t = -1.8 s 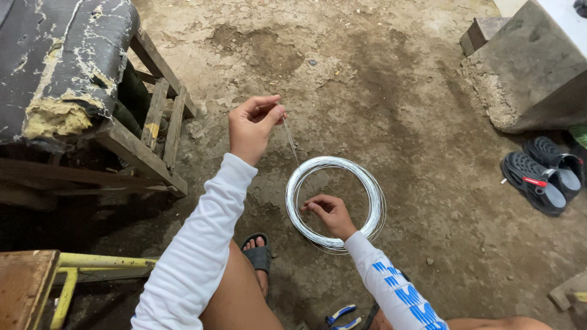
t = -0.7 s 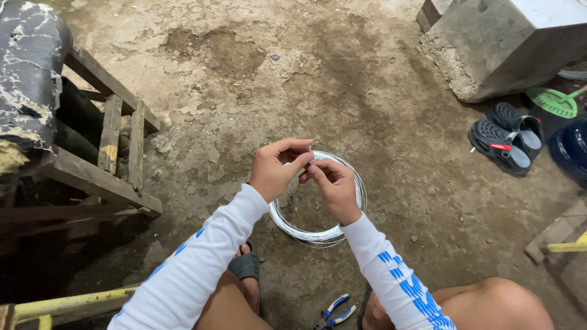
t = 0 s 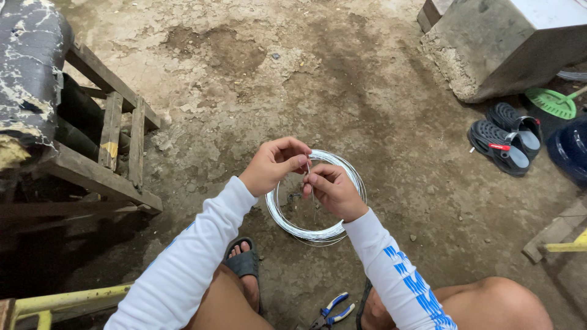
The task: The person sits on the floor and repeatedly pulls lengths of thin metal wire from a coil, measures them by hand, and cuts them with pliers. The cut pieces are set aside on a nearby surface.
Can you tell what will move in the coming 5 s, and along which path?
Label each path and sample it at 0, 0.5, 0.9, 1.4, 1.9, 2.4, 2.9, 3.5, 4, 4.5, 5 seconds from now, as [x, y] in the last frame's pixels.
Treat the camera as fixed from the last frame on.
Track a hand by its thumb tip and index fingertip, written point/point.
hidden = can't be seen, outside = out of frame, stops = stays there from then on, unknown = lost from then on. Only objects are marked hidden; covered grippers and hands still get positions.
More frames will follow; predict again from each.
thin metal wire piece: [309, 171] [309, 172] [310, 169] [309, 165] [309, 164] [294, 169] [256, 162] [244, 161] [239, 163] [262, 165] [260, 177]
thin metal wire piece: hidden hidden hidden hidden hidden hidden [251, 164] [239, 162] [237, 163] [257, 170] [260, 181]
left hand: [304, 159]/[309, 152] [304, 164]/[307, 162] [306, 160]/[308, 154] [309, 165]/[307, 160] [310, 161]/[309, 154] [281, 138]/[283, 133] [221, 118]/[221, 115] [196, 114]/[194, 113] [183, 116]/[182, 115] [220, 118]/[219, 113] [234, 128]/[235, 123]
right hand: [314, 177]/[308, 179] [318, 180]/[314, 185] [315, 173]/[308, 174] [312, 172]/[305, 171] [312, 171]/[306, 170] [303, 181]/[296, 180] [292, 198]/[286, 202] [295, 201]/[289, 206] [299, 201]/[291, 205] [316, 197]/[310, 201] [318, 204]/[313, 208]

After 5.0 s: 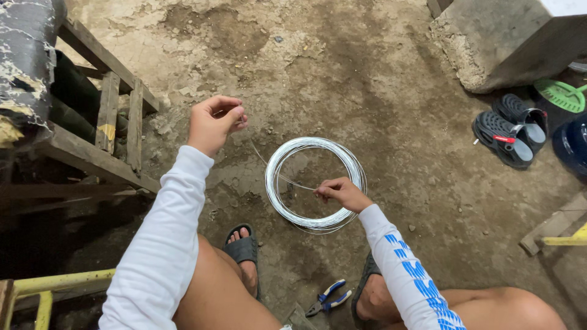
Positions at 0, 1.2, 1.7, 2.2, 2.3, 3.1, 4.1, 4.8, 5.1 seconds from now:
thin metal wire piece: [264, 160] [259, 108] [214, 115] [181, 106] [180, 106] [209, 117] [244, 114] [245, 115] [244, 109]
thin metal wire piece: [264, 160] [293, 102] [291, 175] [232, 167] [230, 169] [221, 196] stops
left hand: [239, 109]/[240, 104] [271, 135]/[270, 126] [218, 139]/[213, 119] [193, 130]/[189, 115] [190, 131]/[187, 115] [217, 133]/[216, 119] [248, 126]/[249, 111] stops
right hand: [320, 189]/[316, 194] [318, 173]/[310, 174] [308, 178]/[302, 178] [244, 190]/[246, 189] [239, 193]/[241, 193] [314, 236]/[315, 226] [312, 220]/[311, 217] [316, 217]/[317, 214] [323, 211]/[326, 205]

